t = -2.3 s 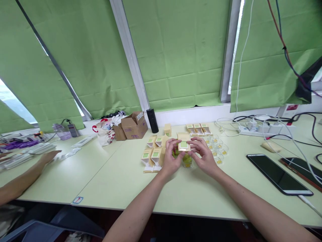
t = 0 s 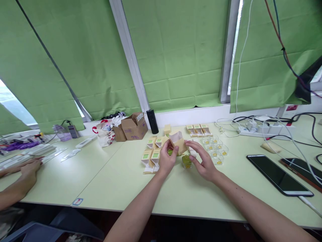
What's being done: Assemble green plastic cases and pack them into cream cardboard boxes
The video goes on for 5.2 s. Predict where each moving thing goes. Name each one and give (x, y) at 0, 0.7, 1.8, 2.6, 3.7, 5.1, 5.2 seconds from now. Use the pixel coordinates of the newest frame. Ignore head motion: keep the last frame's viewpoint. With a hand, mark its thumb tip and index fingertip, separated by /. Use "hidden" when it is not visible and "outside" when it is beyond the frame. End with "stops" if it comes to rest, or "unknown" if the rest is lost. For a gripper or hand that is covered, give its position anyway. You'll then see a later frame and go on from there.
cream cardboard box: (180, 145) (179, 154) (183, 162) (183, 162) (186, 164) stops
green plastic case: (187, 161) (192, 160) (194, 159) (194, 155) (187, 150) (185, 160) (185, 160)
left hand: (178, 145)/(175, 141) (177, 156)/(175, 145) (178, 154)/(180, 152) (174, 159)/(176, 145) (177, 159)/(180, 145) stops
right hand: (190, 156)/(185, 144) (194, 162)/(192, 158) (196, 162)/(195, 157) (197, 157)/(195, 152) (190, 153)/(186, 146) (187, 156)/(186, 159) (187, 157)/(186, 160)

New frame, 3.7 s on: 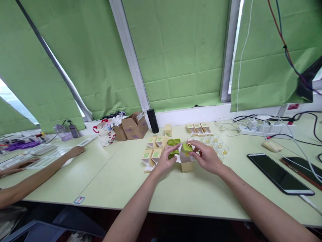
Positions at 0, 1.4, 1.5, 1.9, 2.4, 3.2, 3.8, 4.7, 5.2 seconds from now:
green plastic case: (187, 149) (186, 159) (185, 159) (185, 160) (186, 160) (186, 160) (186, 160) hidden hidden
right hand: (191, 152)/(186, 145) (188, 155)/(187, 158) (187, 156)/(187, 159) (187, 158)/(185, 161) (195, 149)/(191, 148) (193, 152)/(191, 146) (193, 153)/(191, 145) (187, 155)/(189, 146) (187, 155)/(188, 147)

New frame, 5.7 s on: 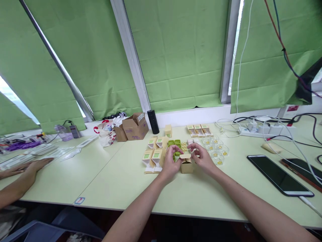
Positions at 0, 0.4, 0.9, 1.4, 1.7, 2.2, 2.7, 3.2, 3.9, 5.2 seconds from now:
cream cardboard box: (187, 165) (187, 165) (187, 166) (187, 166) (187, 165) (187, 165) (187, 165) (186, 164) (185, 164) (178, 132)
left hand: (183, 157)/(179, 151) (183, 158)/(179, 151) (182, 154)/(180, 152) (183, 156)/(180, 153) (183, 157)/(181, 153) (183, 158)/(181, 154) (183, 161)/(182, 155) (181, 158)/(181, 153) (177, 154)/(180, 154) (177, 136)/(180, 127)
right hand: (190, 154)/(188, 149) (190, 158)/(189, 157) (191, 160)/(190, 160) (191, 161)/(190, 161) (190, 162)/(191, 162) (190, 163)/(191, 163) (190, 164)/(191, 165) (196, 160)/(192, 156) (196, 160)/(190, 152) (200, 153)/(194, 148)

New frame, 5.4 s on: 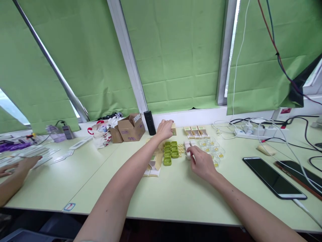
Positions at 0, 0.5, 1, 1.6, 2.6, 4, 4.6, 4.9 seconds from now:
cream cardboard box: (173, 129) (175, 135) hidden hidden hidden (171, 131) stops
left hand: (171, 131)/(174, 123) (174, 137)/(175, 131) (176, 141)/(176, 135) (180, 139)/(177, 133) (181, 136)/(176, 128) (165, 160)/(167, 162) (164, 165)/(166, 167) (167, 165)/(169, 168)
right hand: (194, 157)/(188, 153) (192, 159)/(185, 155) (190, 160)/(184, 156) (189, 160)/(183, 157) (188, 162)/(183, 159) (187, 171)/(186, 172) (187, 171)/(186, 173) (186, 169)/(184, 168)

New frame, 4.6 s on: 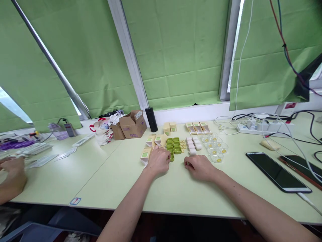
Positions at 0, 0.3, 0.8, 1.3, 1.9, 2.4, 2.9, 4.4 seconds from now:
green plastic case: (172, 157) (175, 158) (182, 157) (184, 151) (186, 146) (186, 148) (187, 151) (176, 143)
left hand: (166, 160)/(169, 162) (169, 161)/(171, 164) (178, 161)/(179, 165) (173, 153)/(176, 152) (176, 147)/(181, 141) (181, 154)/(185, 143) (186, 155)/(188, 145) (175, 144)/(174, 138)
right hand: (190, 166)/(189, 168) (189, 164)/(186, 164) (186, 163)/(182, 149) (188, 156)/(187, 142) (190, 150)/(191, 140) (191, 145)/(190, 144) (190, 145)/(189, 147) (189, 153)/(186, 155)

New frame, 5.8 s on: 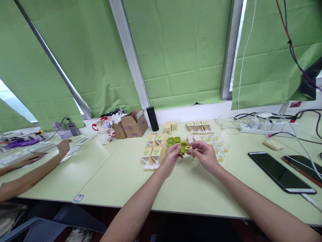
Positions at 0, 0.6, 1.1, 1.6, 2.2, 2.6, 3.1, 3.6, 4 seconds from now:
left hand: (182, 146)/(184, 149) (185, 149)/(187, 145) (186, 150)/(188, 145) (186, 151)/(188, 146) (186, 150)/(188, 146) (185, 148)/(184, 143) (186, 148)/(183, 147) (186, 148)/(184, 150) (186, 148)/(183, 150)
right hand: (188, 149)/(189, 147) (190, 150)/(186, 149) (190, 150)/(187, 151) (189, 151)/(187, 153) (190, 152)/(185, 152) (188, 154)/(187, 141) (189, 152)/(186, 143) stops

